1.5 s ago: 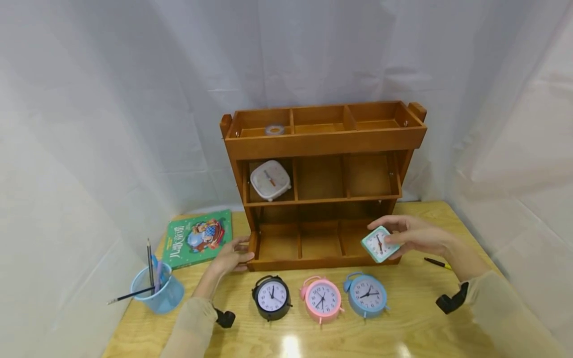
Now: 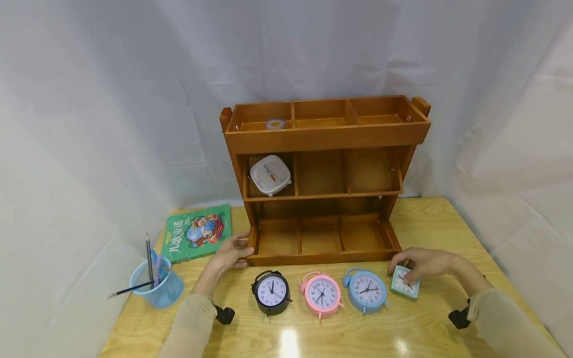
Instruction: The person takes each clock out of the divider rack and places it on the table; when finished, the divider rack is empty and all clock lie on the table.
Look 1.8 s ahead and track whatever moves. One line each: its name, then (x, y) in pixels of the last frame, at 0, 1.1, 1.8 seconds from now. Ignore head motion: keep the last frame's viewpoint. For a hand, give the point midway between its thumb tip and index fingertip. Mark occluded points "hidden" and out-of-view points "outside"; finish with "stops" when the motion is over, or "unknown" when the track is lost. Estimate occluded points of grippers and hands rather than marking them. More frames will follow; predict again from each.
right hand: (386, 276) (319, 218) (273, 183)

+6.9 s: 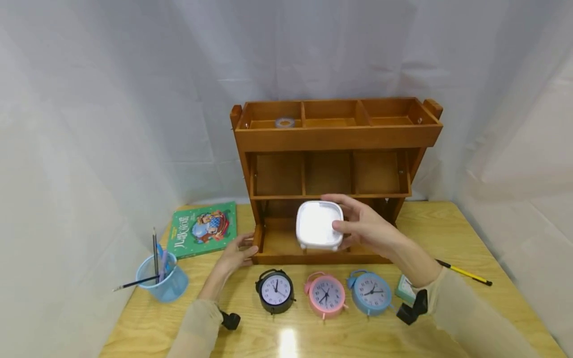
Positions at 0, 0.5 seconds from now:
white rounded-square clock: (320, 225) (316, 299)
right hand: (316, 211) (311, 276)

